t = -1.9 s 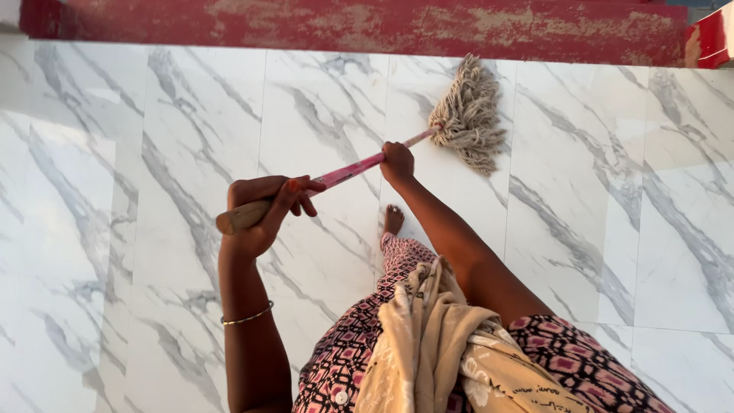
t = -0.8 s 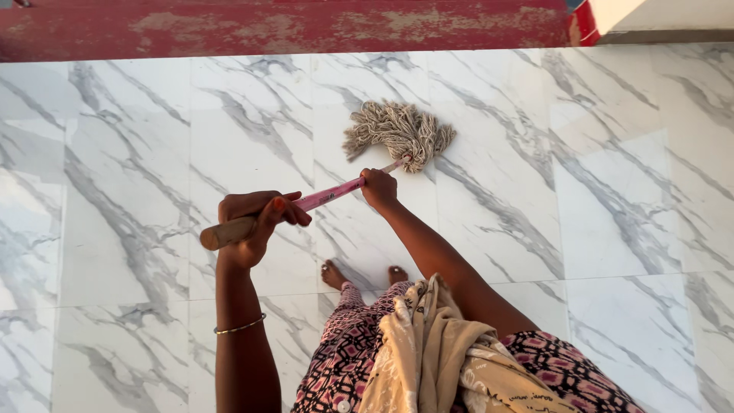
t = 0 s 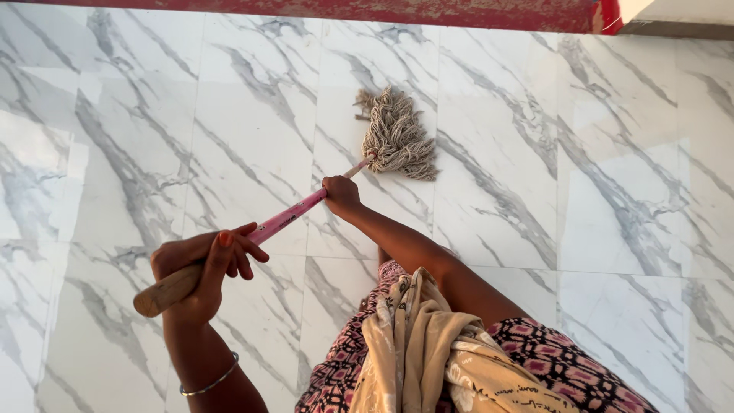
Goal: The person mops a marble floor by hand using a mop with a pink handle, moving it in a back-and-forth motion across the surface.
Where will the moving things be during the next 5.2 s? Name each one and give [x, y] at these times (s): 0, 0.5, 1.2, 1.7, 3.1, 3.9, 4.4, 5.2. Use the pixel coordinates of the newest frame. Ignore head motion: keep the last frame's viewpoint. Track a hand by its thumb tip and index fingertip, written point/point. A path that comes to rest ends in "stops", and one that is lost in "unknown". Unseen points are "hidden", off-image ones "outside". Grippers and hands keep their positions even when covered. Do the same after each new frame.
string mop with pink handle: [309, 203] [275, 281] [409, 274] [499, 206] outside outside outside outside
left hand: [224, 226]/[248, 255] [126, 375]/[162, 405] [396, 340]/[394, 359] [604, 263]/[590, 261] outside outside outside outside
right hand: [325, 192]/[327, 192] [296, 256]/[298, 253] [397, 251]/[401, 249] [460, 189]/[458, 187] [640, 35]/[636, 36] outside outside outside

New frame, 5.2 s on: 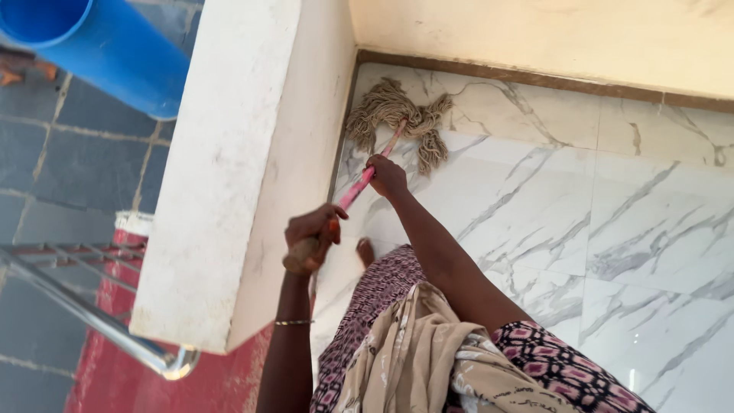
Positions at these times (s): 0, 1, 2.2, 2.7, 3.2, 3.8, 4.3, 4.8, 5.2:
string mop with pink handle: [362, 180] [501, 31] hidden hidden [665, 5] [658, 15] [466, 97] [352, 146] [402, 145]
left hand: [336, 216]/[332, 237] [467, 14]/[465, 38] unknown
right hand: [366, 172]/[370, 168] [508, 68]/[487, 67] [501, 337]/[497, 337] [542, 306]/[535, 304] [637, 325]/[621, 333] [570, 126]/[595, 106] [441, 105]/[446, 109] [342, 154]/[351, 154] [406, 157]/[408, 154]

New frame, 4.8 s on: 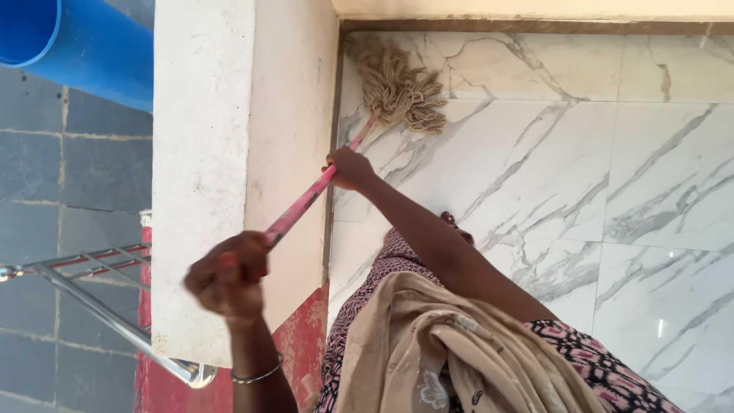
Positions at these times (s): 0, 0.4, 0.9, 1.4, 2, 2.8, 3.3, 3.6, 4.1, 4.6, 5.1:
string mop with pink handle: [321, 184] [376, 171] [475, 177] [382, 221] [310, 328] [469, 350] [414, 398] outside outside outside outside
left hand: [220, 254]/[247, 278] [257, 215]/[281, 234] [415, 201]/[416, 228] [304, 298]/[316, 323] outside outside outside outside outside outside outside
right hand: [323, 172]/[334, 169] [391, 164]/[394, 160] [480, 159]/[484, 162] [393, 186]/[402, 190] [332, 275]/[333, 272] [469, 282]/[477, 283] [426, 318]/[433, 322] [363, 330]/[370, 330] [300, 393]/[308, 382] [382, 397]/[385, 393] outside

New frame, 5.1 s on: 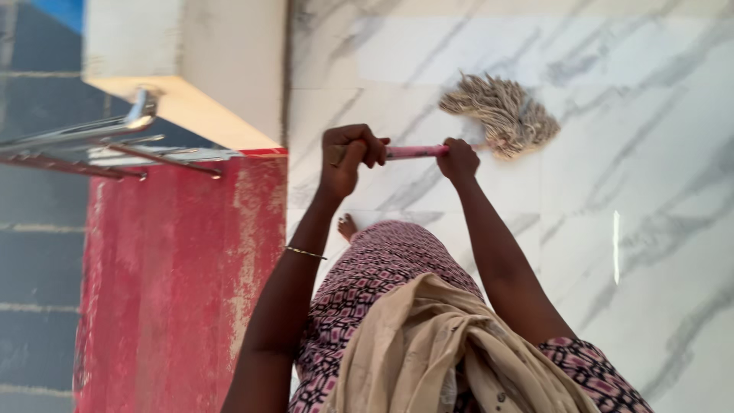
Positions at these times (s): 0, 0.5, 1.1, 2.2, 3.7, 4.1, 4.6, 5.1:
string mop with pink handle: [425, 151] [448, 182] [344, 166] [212, 235] [432, 335] [415, 381] outside outside
left hand: [361, 144]/[371, 160] [397, 166]/[402, 188] [256, 200]/[271, 214] [48, 326]/[78, 335] outside outside outside outside
right hand: [441, 148]/[444, 149] [449, 176]/[454, 181] [352, 150]/[359, 155] [246, 211]/[251, 205] [436, 278]/[443, 279] [423, 314]/[431, 318] [301, 362]/[308, 362] outside

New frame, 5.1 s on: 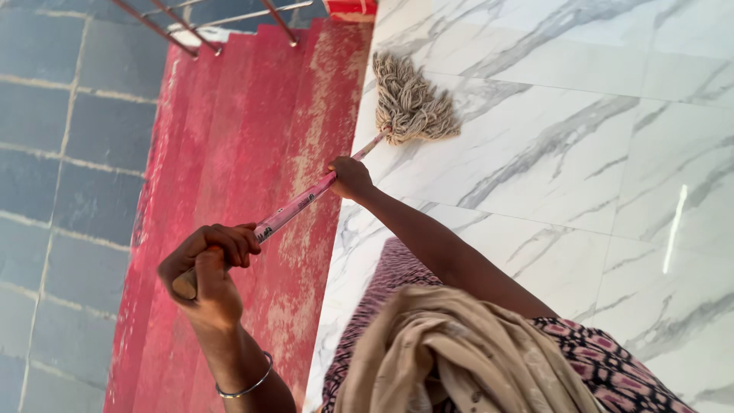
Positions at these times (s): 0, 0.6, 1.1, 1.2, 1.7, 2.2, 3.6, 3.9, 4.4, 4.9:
string mop with pink handle: [319, 187] [358, 281] [434, 255] [436, 259] [475, 249] [539, 240] [305, 377] [331, 403] outside outside
left hand: [213, 255]/[238, 259] outside [372, 359]/[386, 365] [364, 364]/[381, 367] [385, 312]/[402, 320] [477, 284]/[485, 296] outside outside outside outside
right hand: [328, 179]/[330, 175] [366, 257]/[368, 254] [428, 220]/[434, 223] [426, 225]/[433, 229] [467, 229]/[470, 232] [522, 219]/[526, 222] [320, 320]/[324, 318] [343, 349]/[346, 346] [472, 370]/[476, 373] outside

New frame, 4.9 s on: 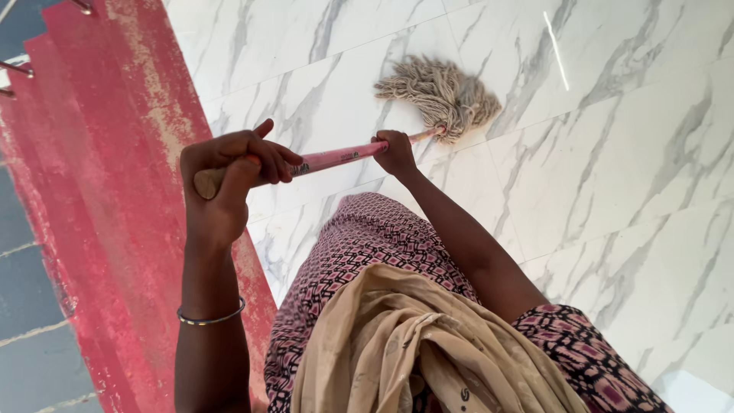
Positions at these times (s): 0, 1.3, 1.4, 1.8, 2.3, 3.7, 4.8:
string mop with pink handle: [361, 151] [135, 318] [127, 336] [160, 341] [241, 266] outside outside
left hand: [253, 163]/[272, 177] outside outside outside [68, 392]/[96, 376] outside outside
right hand: [370, 140]/[382, 148] [181, 279]/[179, 277] [180, 295]/[179, 291] [209, 302]/[215, 294] [278, 230]/[282, 229] [300, 351]/[304, 347] outside

